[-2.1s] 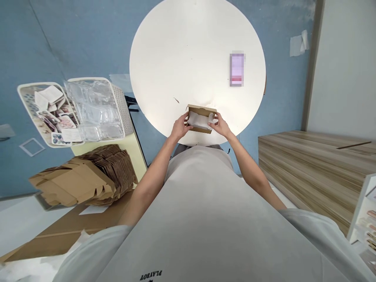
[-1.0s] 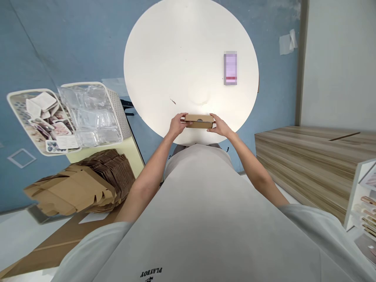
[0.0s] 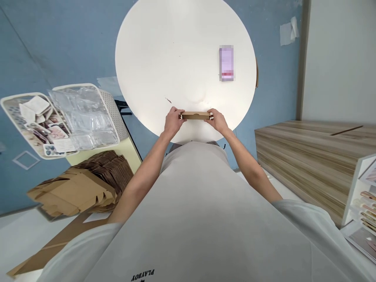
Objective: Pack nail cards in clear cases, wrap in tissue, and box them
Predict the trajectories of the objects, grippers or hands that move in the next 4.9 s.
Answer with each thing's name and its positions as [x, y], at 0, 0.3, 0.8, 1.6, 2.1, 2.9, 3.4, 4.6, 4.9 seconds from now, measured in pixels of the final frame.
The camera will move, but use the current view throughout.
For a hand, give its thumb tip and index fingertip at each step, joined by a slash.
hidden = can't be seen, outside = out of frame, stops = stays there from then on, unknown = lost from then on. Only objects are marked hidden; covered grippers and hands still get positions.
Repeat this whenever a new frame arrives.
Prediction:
small brown cardboard mailer box: [196, 116] [196, 115] [195, 114] [196, 115] [195, 115] [190, 112] [187, 117] [269, 84] [285, 59]
left hand: [185, 120]/[186, 112] [185, 119]/[186, 111] [183, 116]/[185, 109] [182, 116]/[185, 110] [191, 120]/[185, 108] [179, 124]/[178, 117] [177, 126]/[177, 119] [268, 92]/[265, 86] [269, 96]/[264, 93]
right hand: [205, 120]/[205, 113] [203, 118]/[205, 109] [206, 118]/[206, 115] [206, 120]/[205, 116] [203, 122]/[206, 110] [198, 121]/[199, 112] [195, 118]/[197, 117] [275, 95]/[274, 99] [280, 81]/[280, 83]

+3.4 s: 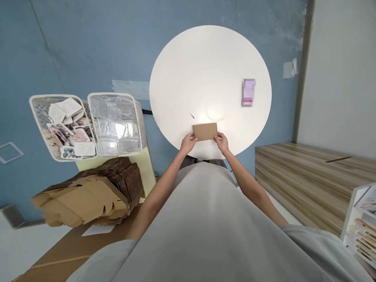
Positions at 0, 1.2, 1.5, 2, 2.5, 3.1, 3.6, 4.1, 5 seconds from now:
small brown cardboard mailer box: [205, 132] [281, 114] [296, 96] hidden hidden hidden hidden hidden hidden
clear plastic hinged case: hidden hidden hidden hidden hidden [122, 133] [120, 131] [111, 174] [156, 146]
press-on nail card: [85, 149] [85, 149] [85, 149] [85, 149] [85, 149] [85, 149] [85, 149] [85, 149] [75, 140]
left hand: [196, 139]/[196, 133] [284, 122]/[281, 117] [285, 126]/[280, 122] [248, 143]/[243, 139] [178, 190]/[176, 183] [135, 182]/[136, 175] [111, 170]/[114, 163] [112, 185]/[106, 160] [78, 137]/[62, 140]
right hand: [215, 135]/[215, 134] [286, 124]/[284, 126] [291, 113]/[290, 114] [270, 120]/[266, 120] [199, 163]/[198, 157] [115, 148]/[116, 136] [123, 138]/[120, 132] [114, 192]/[123, 172] [153, 160]/[160, 144]

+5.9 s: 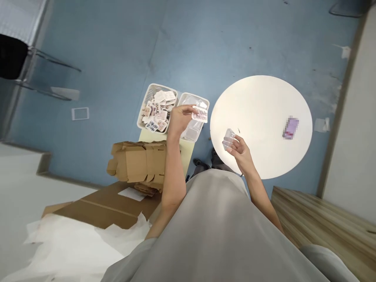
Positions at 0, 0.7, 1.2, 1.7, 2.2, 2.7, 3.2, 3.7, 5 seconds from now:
clear plastic hinged case: [229, 139] [274, 169] [279, 168] [281, 173] [283, 182] [271, 168] [284, 165] [283, 163] [277, 170]
press-on nail card: [200, 114] [236, 153] [260, 161] [260, 161] [260, 161] [260, 161] [234, 151] [247, 156] [278, 173]
left hand: [196, 115]/[196, 114] [237, 154]/[234, 145] [284, 174]/[274, 156] [290, 182]/[282, 161] [281, 187]/[277, 170] [265, 175]/[265, 162] [238, 152]/[230, 149] [248, 154]/[241, 153] [278, 163]/[269, 161]
right hand: [227, 148]/[231, 136] [275, 180]/[274, 163] [281, 179]/[277, 161] [279, 184]/[281, 166] [302, 185]/[284, 172] [277, 164]/[267, 166] [289, 164]/[280, 165] [286, 163]/[278, 164] [290, 171]/[280, 162]

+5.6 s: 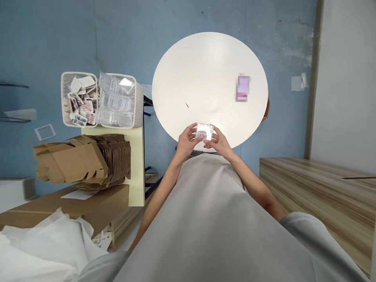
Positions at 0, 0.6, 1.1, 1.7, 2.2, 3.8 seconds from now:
clear plastic hinged case: [204, 132] [180, 118] [171, 102] stops
press-on nail card: [203, 134] [180, 118] [170, 102] stops
white tissue sheet: hidden hidden hidden outside outside [211, 91]
left hand: [205, 137]/[197, 124] [171, 136]/[166, 132] [142, 183]/[144, 181] [62, 274]/[91, 231] outside/[77, 265] [209, 93]/[192, 91]
right hand: [202, 141]/[207, 125] [180, 118]/[184, 120] [175, 105]/[175, 105] [49, 236]/[79, 213] outside [234, 128]/[242, 130]

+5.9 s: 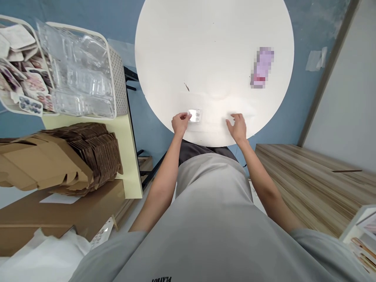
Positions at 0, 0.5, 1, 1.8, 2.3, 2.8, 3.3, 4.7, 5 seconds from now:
clear plastic hinged case: [194, 116] [193, 116] [196, 115] [204, 118] [211, 119] hidden hidden hidden hidden
white tissue sheet: [215, 114] [216, 114] [218, 116] [229, 116] [232, 117] [230, 118] [233, 120] [240, 116] [237, 116]
left hand: [191, 115]/[189, 115] [184, 116]/[182, 116] [188, 118]/[187, 111] [207, 116]/[202, 107] [214, 120]/[213, 111] [208, 119]/[207, 110] [213, 121]/[212, 114] [236, 122]/[231, 116] [228, 121]/[228, 113]
right hand: [227, 120]/[228, 116] [196, 123]/[196, 109] [197, 121]/[198, 107] [208, 110]/[208, 117] [214, 110]/[212, 111] [216, 115]/[216, 114] [219, 118]/[219, 117] [241, 120]/[235, 120] [235, 121]/[236, 117]

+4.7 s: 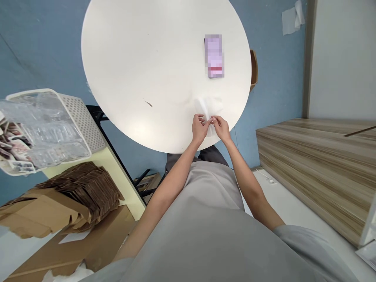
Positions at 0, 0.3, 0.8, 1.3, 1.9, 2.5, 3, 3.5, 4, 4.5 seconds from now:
white tissue sheet: [209, 114] [209, 113] [179, 123] [190, 119] [136, 113] [117, 102] [79, 107] [59, 121] stops
left hand: [210, 120]/[204, 116] [203, 121]/[201, 113] [176, 129]/[172, 123] [189, 125]/[184, 117] [140, 117]/[137, 117] [133, 115]/[128, 105] [57, 140]/[59, 132] outside/[0, 205] [3, 184]/[10, 177] [23, 170]/[14, 166]
right hand: [212, 117]/[209, 118] [209, 119]/[211, 114] [185, 130]/[183, 125] [196, 125]/[198, 123] [144, 116]/[155, 114] [135, 105]/[139, 104] [99, 117]/[110, 118] [9, 186]/[39, 179] [41, 162]/[40, 146] [48, 156]/[47, 149]

